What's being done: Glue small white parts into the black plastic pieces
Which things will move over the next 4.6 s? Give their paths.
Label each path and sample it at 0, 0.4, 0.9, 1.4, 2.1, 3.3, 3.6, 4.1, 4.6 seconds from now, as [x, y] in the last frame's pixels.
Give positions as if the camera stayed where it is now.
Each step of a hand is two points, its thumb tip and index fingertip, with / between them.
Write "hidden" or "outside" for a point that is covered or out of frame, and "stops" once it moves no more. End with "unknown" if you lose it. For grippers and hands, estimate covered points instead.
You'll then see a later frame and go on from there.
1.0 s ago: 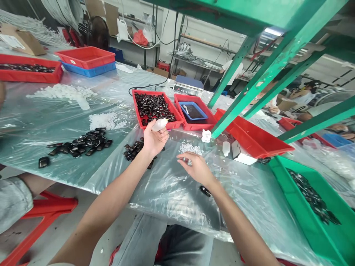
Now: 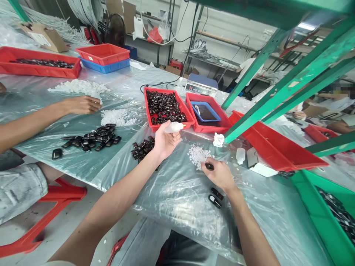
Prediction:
small translucent glue bottle: [175, 127] [184, 134] [195, 147] stops
black plastic piece: [209, 166] [216, 159] [218, 159] [216, 160] [215, 161] [217, 159] [217, 160] stops
left hand: [171, 120]/[176, 126] [182, 127]/[186, 133] [196, 139]/[196, 146] [197, 142]/[193, 145] [199, 144]/[195, 147] [197, 142]/[193, 145] [196, 143]/[193, 146] [197, 142]/[194, 145] [195, 139]/[194, 144]
right hand: [202, 163]/[208, 169] [218, 159]/[214, 160] [219, 162]/[212, 157] [217, 162]/[210, 158] [217, 163]/[209, 158] [217, 163]/[212, 154] [217, 163]/[213, 155] stops

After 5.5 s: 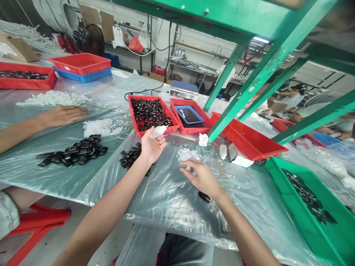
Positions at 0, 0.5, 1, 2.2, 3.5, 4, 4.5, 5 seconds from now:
small translucent glue bottle: [159, 132] [151, 127] [152, 128] [156, 130] [159, 131] [159, 131] [165, 135] [179, 147]
black plastic piece: hidden hidden [168, 162] [177, 175] [182, 171] [188, 160] [197, 153] [199, 154]
black plastic piece: hidden hidden hidden [188, 167] hidden [190, 158] [203, 154] [206, 157]
left hand: [155, 125]/[160, 130] [147, 120]/[152, 126] [148, 122]/[153, 127] [152, 125]/[158, 128] [155, 126]/[160, 129] [155, 126]/[160, 129] [162, 130]/[167, 133] [179, 140]/[180, 146]
right hand: [182, 168]/[179, 166] [159, 149]/[155, 145] [169, 165]/[166, 163] [187, 167]/[185, 167] [177, 169]/[179, 175] [179, 160]/[183, 162] [197, 155]/[195, 155] [202, 157]/[199, 157]

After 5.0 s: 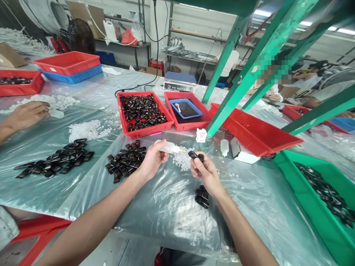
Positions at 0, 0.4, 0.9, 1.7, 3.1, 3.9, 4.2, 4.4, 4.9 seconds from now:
small translucent glue bottle: [169, 148] [167, 147] [166, 147] [165, 147] [167, 148] [164, 145] [164, 147] [164, 146] [160, 142]
black plastic piece: [192, 154] [191, 156] [187, 159] [187, 159] [191, 159] [204, 166] [204, 186] stops
black plastic piece: [201, 157] [200, 158] [196, 161] [196, 160] [202, 168] [214, 173] [209, 167] [205, 163] [197, 155]
left hand: [168, 140]/[171, 147] [168, 140]/[168, 148] [169, 143]/[167, 146] [170, 143]/[167, 147] [170, 144]/[168, 147] [168, 141]/[165, 144] [170, 143]/[167, 146] [168, 141]/[167, 145] [161, 135]/[163, 141]
right hand: [195, 158]/[193, 157] [194, 159]/[192, 158] [190, 161]/[188, 162] [189, 161]/[188, 160] [190, 161]/[189, 157] [204, 168]/[200, 165] [208, 186]/[206, 180] [217, 175]/[216, 164] [194, 158]/[192, 150]

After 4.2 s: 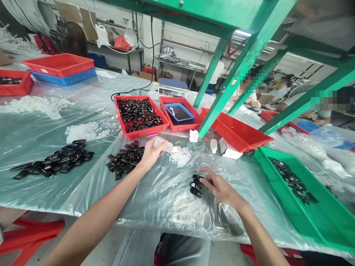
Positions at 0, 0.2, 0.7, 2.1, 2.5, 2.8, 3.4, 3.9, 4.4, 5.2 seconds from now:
black plastic piece: [201, 161] [198, 158] [192, 151] [187, 159] [186, 159] [186, 159] [187, 158] [189, 156] [189, 156] [194, 153]
left hand: [169, 141]/[166, 144] [167, 140]/[165, 144] [161, 134]/[162, 140] [171, 144]/[169, 147] [173, 145]/[170, 148] [173, 145]/[170, 148] [172, 145]/[170, 148] [171, 144]/[170, 146] [171, 144]/[169, 146] [168, 140]/[168, 141]
right hand: [201, 178]/[199, 173] [208, 167]/[207, 159] [189, 154]/[187, 148] [189, 154]/[182, 163] [189, 155]/[182, 165] [190, 155]/[182, 165] [191, 154]/[183, 164] [188, 157]/[184, 155] [189, 158]/[184, 156] [192, 154]/[190, 152]

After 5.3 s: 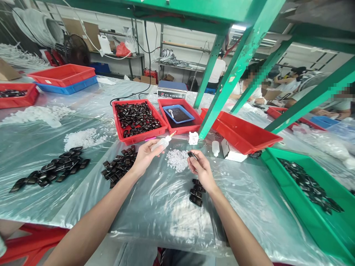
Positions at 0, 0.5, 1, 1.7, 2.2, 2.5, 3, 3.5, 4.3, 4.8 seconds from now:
small translucent glue bottle: [163, 143] [156, 149] stops
black plastic piece: [192, 155] [193, 155] [191, 156] [187, 158] [186, 159] [185, 159] [183, 160] [178, 163] [198, 157] hidden
left hand: [164, 146]/[164, 142] [164, 153]/[159, 143] [162, 175]/[159, 176] [159, 166]/[160, 172] [157, 165]/[158, 169] [161, 167]/[162, 173] [173, 160]/[171, 162] [178, 157]/[175, 162] [179, 170]/[181, 171] [176, 171]/[177, 173]
right hand: [190, 156]/[190, 154] [190, 155]/[192, 154] [188, 157]/[191, 156] [184, 159]/[185, 159] [184, 159]/[185, 159] [183, 160]/[184, 160] [181, 162]/[182, 160] [176, 167]/[177, 164] [193, 157]/[197, 157] [198, 185]/[199, 184]

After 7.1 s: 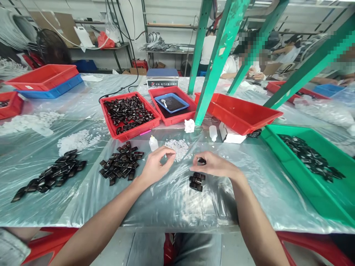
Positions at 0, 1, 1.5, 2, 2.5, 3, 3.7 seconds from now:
black plastic piece: [199, 176] [184, 159] [183, 160] [183, 161] [181, 158] [196, 146] [200, 149]
black plastic piece: [201, 160] [192, 158] [192, 159] [192, 160] [191, 158] [199, 155] [199, 158]
left hand: [174, 155]/[176, 156] [174, 158]/[175, 160] [178, 160]/[176, 162] [179, 161]/[176, 164] [177, 154]/[176, 155] [195, 192]/[198, 181] [189, 175]/[192, 171]
right hand: [189, 168]/[197, 167] [181, 162]/[183, 161] [181, 162]/[182, 161] [180, 164]/[181, 163] [179, 160]/[184, 162] [195, 149]/[193, 144] [189, 145]/[187, 151]

